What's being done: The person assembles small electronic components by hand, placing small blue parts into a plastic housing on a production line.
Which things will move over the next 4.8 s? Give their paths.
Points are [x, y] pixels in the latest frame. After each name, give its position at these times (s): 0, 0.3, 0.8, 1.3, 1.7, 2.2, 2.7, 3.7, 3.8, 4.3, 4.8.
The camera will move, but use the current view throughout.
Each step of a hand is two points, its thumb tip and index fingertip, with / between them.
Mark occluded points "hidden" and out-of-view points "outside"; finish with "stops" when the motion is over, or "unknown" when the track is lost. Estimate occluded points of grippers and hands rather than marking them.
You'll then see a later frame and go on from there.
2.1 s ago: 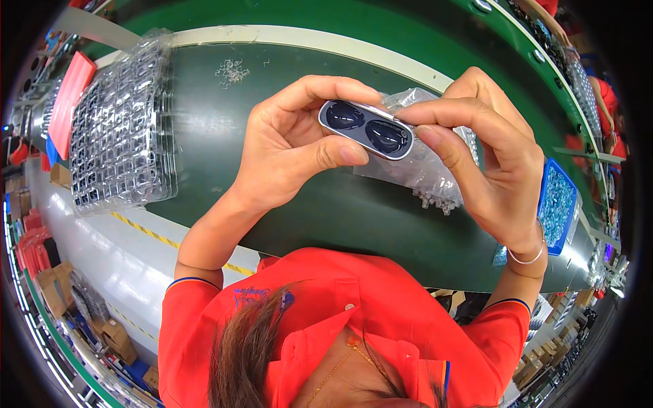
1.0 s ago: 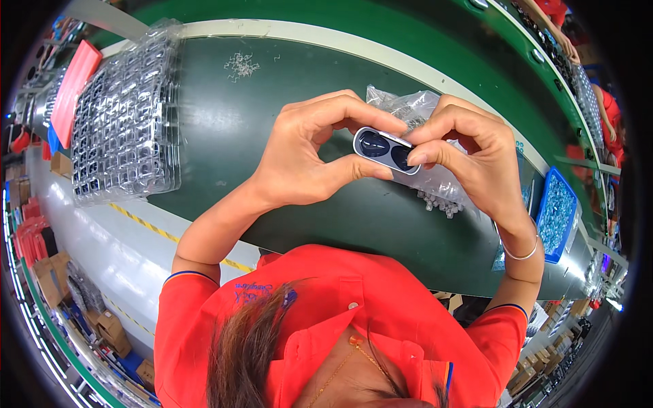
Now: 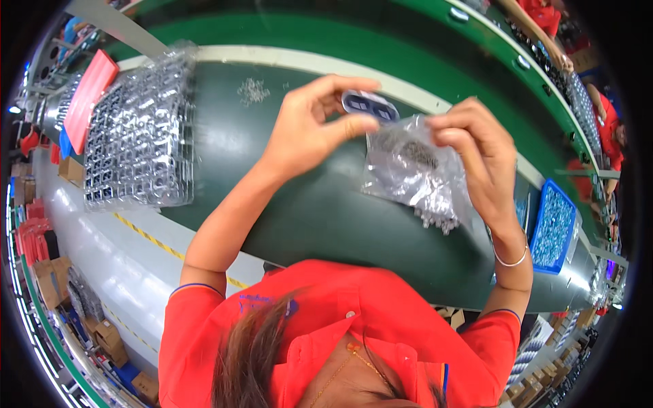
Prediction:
oval silver and dark blue earbud case housing: [370, 106] [350, 5] [333, 7] [333, 7] hidden hidden hidden hidden hidden hidden hidden
oval silver and dark blue earbud case housing: hidden hidden hidden [101, 183] [100, 163] [317, 116] [373, 133] [377, 165] [381, 171] [384, 176] [385, 177]
left hand: [378, 123]/[377, 86] [361, 13]/outside [241, 33]/[241, 12] [112, 176]/[111, 166] [105, 160]/[103, 149] [299, 112]/[317, 89] [366, 137]/[377, 107] [381, 182]/[382, 128] [381, 191]/[384, 132] [384, 203]/[390, 145] [382, 196]/[392, 153]
right hand: [428, 145]/[426, 130] [418, 161]/[413, 155] [436, 177]/[430, 172] [441, 163]/[440, 159] [460, 173]/[456, 162] [439, 153]/[432, 143] [424, 145]/[417, 129] [418, 177]/[410, 163] [412, 178]/[406, 163] [407, 180]/[404, 164] [404, 176]/[400, 162]

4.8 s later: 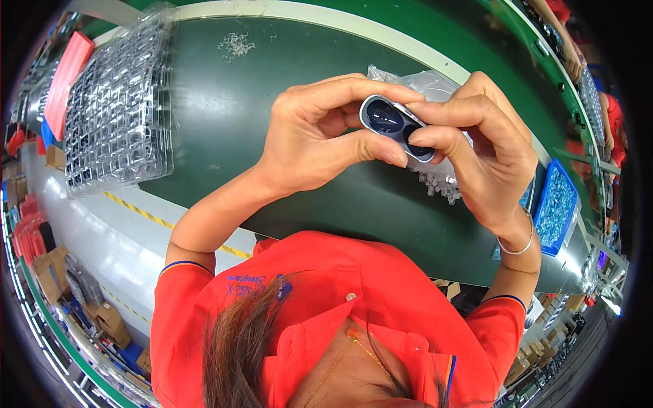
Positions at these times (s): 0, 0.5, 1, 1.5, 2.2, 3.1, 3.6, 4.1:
oval silver and dark blue earbud case housing: [399, 129] [400, 113] outside outside stops
oval silver and dark blue earbud case housing: hidden hidden hidden hidden [74, 143] [381, 91] [378, 98] [405, 160]
left hand: [396, 152]/[412, 99] [398, 134]/[410, 86] outside outside [87, 138]/[86, 131] [368, 106]/[381, 34] [372, 138]/[372, 50] [389, 180]/[409, 119]
right hand: [424, 129]/[421, 111] [423, 110]/[418, 98] [419, 128]/[425, 116] [439, 137]/[441, 130] [463, 131]/[463, 127] [457, 109]/[440, 83] [450, 115]/[431, 88] [433, 171]/[438, 143]

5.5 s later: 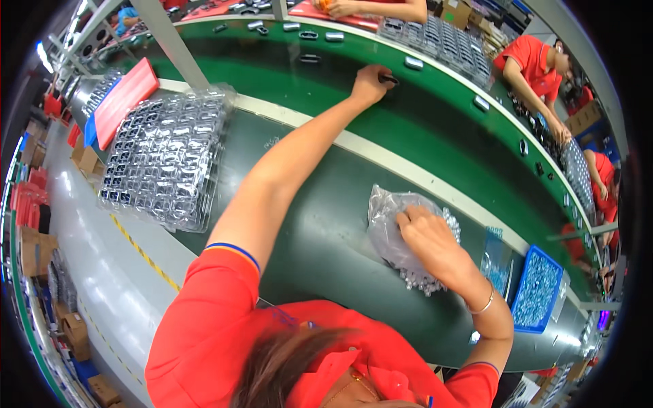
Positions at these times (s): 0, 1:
oval silver and dark blue earbud case housing: [388, 79] [368, 81]
left hand: [393, 85]/[388, 73] [152, 117]/[156, 107]
right hand: [415, 230]/[409, 223] [422, 221]/[427, 218]

